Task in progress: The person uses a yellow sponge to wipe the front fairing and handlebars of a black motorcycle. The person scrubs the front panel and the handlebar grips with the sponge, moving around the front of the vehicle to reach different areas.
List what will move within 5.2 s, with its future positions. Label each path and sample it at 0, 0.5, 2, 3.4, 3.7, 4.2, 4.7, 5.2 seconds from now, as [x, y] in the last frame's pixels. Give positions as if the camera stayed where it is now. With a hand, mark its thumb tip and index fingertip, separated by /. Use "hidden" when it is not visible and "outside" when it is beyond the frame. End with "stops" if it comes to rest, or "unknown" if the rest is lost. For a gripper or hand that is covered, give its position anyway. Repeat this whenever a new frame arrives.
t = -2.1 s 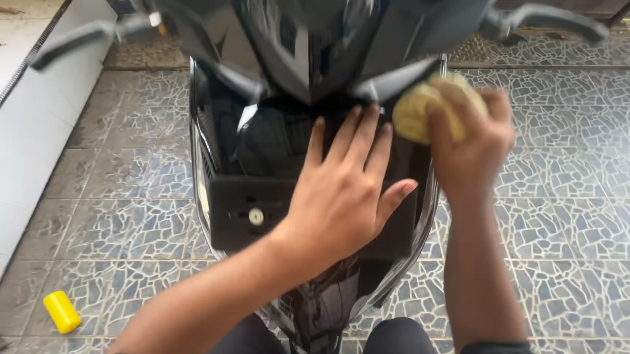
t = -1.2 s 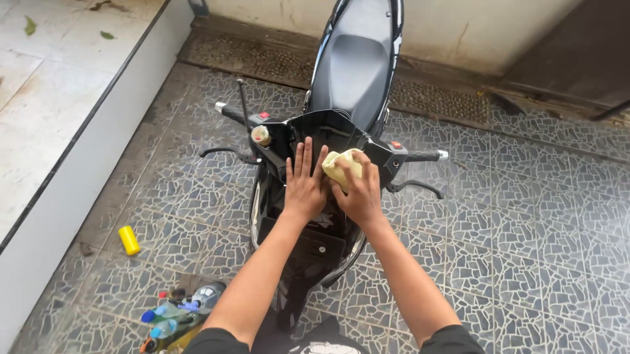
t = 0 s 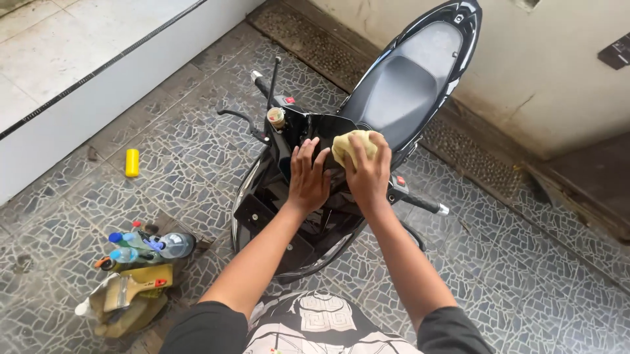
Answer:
yellow sponge cloth: [352, 148] [352, 142] [378, 184] [380, 146] [393, 168] [359, 145] [366, 153] [361, 153]
left hand: [328, 169]/[328, 146] [333, 175]/[329, 142] [341, 167]/[325, 145] [384, 167]/[360, 155] [382, 167]/[361, 152] [377, 163]/[351, 158] [367, 167]/[344, 160] [367, 158]/[346, 160]
right hand: [347, 153]/[351, 136] [351, 152]/[350, 135] [379, 190]/[373, 181] [381, 153]/[372, 139] [393, 176]/[385, 162] [357, 153]/[348, 138] [366, 163]/[351, 149] [359, 160]/[349, 147]

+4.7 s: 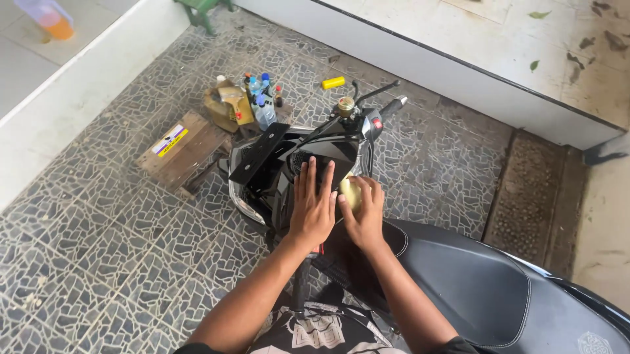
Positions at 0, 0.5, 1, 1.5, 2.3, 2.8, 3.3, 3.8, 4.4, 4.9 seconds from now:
yellow sponge cloth: [349, 195] [351, 194] [341, 233] [362, 202] [379, 216] [366, 200] [355, 195] [319, 200] [339, 214] [355, 202]
black motorcycle handlebar assembly: [333, 167] [333, 167] [333, 167] [333, 167] [353, 190] [354, 182] [355, 187] stops
left hand: [333, 194]/[332, 163] [340, 187]/[332, 163] [337, 189]/[354, 167] [336, 189]/[354, 165] [348, 185]/[371, 166] [354, 160]/[369, 147] [344, 164]/[361, 152] [342, 167]/[363, 157] [338, 176]/[354, 157] [355, 176]/[372, 158]
right hand: [339, 197]/[350, 177] [344, 195]/[353, 178] [334, 232]/[345, 219] [354, 202]/[366, 194] [377, 212]/[392, 211] [365, 198]/[384, 193] [352, 194]/[369, 185] [309, 203]/[314, 193] [332, 220]/[338, 208] [350, 206]/[358, 195]

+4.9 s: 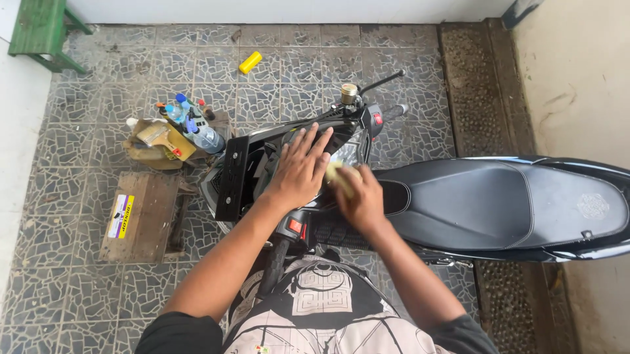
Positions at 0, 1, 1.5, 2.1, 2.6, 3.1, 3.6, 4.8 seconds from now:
yellow sponge cloth: [338, 177] [362, 147] [368, 137] [366, 141] [359, 145] [370, 133] [363, 139] [333, 173]
left hand: [326, 156]/[331, 130] [336, 152]/[341, 125] [335, 151]/[342, 126] [332, 151]/[341, 127] [333, 150]/[339, 128] [332, 152]/[339, 128] [330, 152]/[338, 129] [313, 130]/[335, 123]
right hand: [335, 184]/[336, 170] [358, 147]/[362, 135] [364, 138]/[366, 129] [365, 141]/[366, 130] [349, 148]/[349, 139] [363, 134]/[363, 123] [355, 139]/[354, 126] [333, 181]/[326, 170]

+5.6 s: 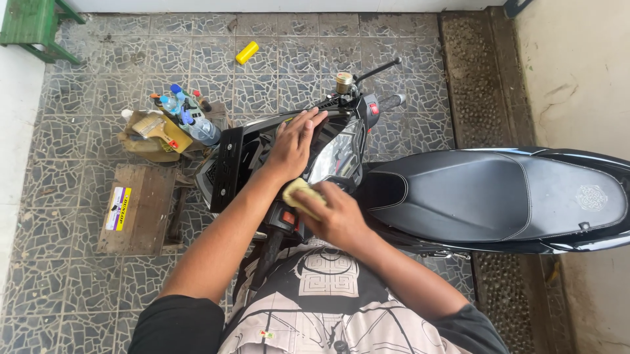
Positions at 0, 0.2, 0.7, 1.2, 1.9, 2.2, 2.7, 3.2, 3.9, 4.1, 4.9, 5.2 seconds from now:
yellow sponge cloth: [302, 197] [346, 180] [337, 189] [340, 194] [336, 195] [360, 179] [351, 166] [348, 146] [351, 151] [367, 116] [363, 132] [358, 100]
left hand: [308, 123]/[327, 111] [310, 124]/[328, 112] [313, 154]/[319, 125] [308, 185]/[306, 143] [304, 194]/[310, 157] [318, 189]/[325, 146] [328, 182]/[331, 134] [329, 182]/[333, 132] [329, 177]/[336, 126] [330, 177]/[334, 128] [334, 181]/[338, 123] [333, 180]/[339, 122]
right hand: [299, 207]/[294, 195] [344, 186]/[341, 174] [333, 201]/[333, 186] [335, 200]/[336, 186] [332, 206]/[333, 191] [354, 185]/[358, 174] [344, 171]/[347, 160] [341, 150]/[344, 138] [345, 155]/[350, 142] [364, 114]/[369, 105] [357, 134]/[358, 124] [352, 100]/[354, 93]

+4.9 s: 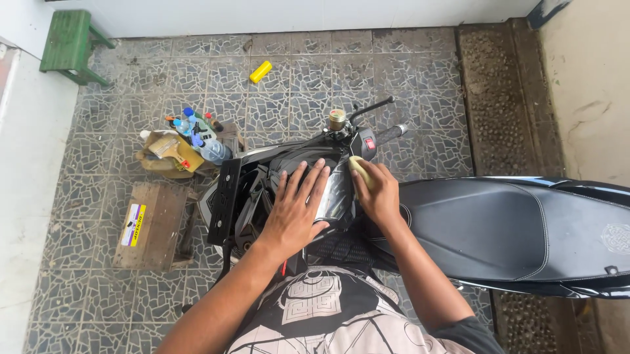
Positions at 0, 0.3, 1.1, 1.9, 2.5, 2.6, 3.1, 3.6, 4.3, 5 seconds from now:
yellow sponge cloth: [359, 170] [356, 134] [361, 148] [363, 188] [358, 165] [354, 181] [351, 170] [344, 197] [350, 177] [329, 200]
left hand: [325, 224]/[329, 169] [324, 223]/[329, 168] [323, 222]/[329, 167] [322, 224]/[328, 169] [322, 226]/[328, 170] [322, 226]/[328, 170] [322, 226]/[328, 170] [317, 226]/[327, 170] [315, 227]/[318, 169] [309, 238]/[317, 172]
right hand: [352, 172]/[355, 161] [350, 135]/[352, 128] [356, 149]/[359, 136] [357, 193]/[359, 183] [352, 166]/[356, 155] [348, 188]/[350, 176] [345, 169]/[347, 158] [338, 203]/[337, 189] [339, 177]/[340, 167] [324, 211]/[323, 198]

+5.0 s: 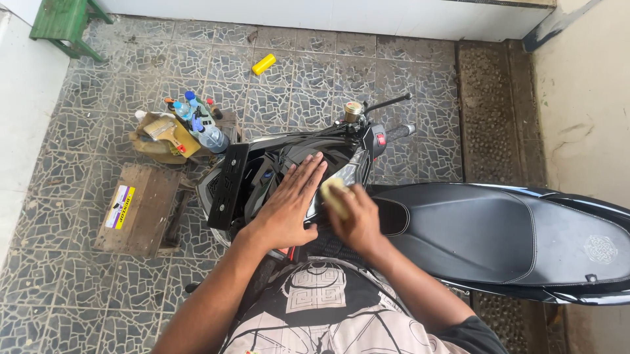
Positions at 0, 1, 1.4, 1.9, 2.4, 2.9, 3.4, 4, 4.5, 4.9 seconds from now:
yellow sponge cloth: [334, 194] [366, 165] [348, 199] [368, 164] [350, 213] [376, 196] [364, 218] [364, 212] [362, 212] [351, 221]
left hand: [312, 229]/[326, 164] [311, 227]/[326, 166] [312, 226]/[326, 166] [311, 224]/[327, 168] [312, 222]/[327, 168] [316, 213]/[327, 169] [320, 217]/[328, 169] [319, 222]/[327, 169] stops
right hand: [328, 204]/[328, 191] [360, 171]/[360, 158] [342, 206]/[339, 193] [365, 170]/[368, 159] [343, 225]/[343, 207] [370, 197]/[382, 176] [358, 221]/[357, 208] [360, 215]/[360, 205] [358, 213]/[360, 203] [347, 224]/[349, 213]

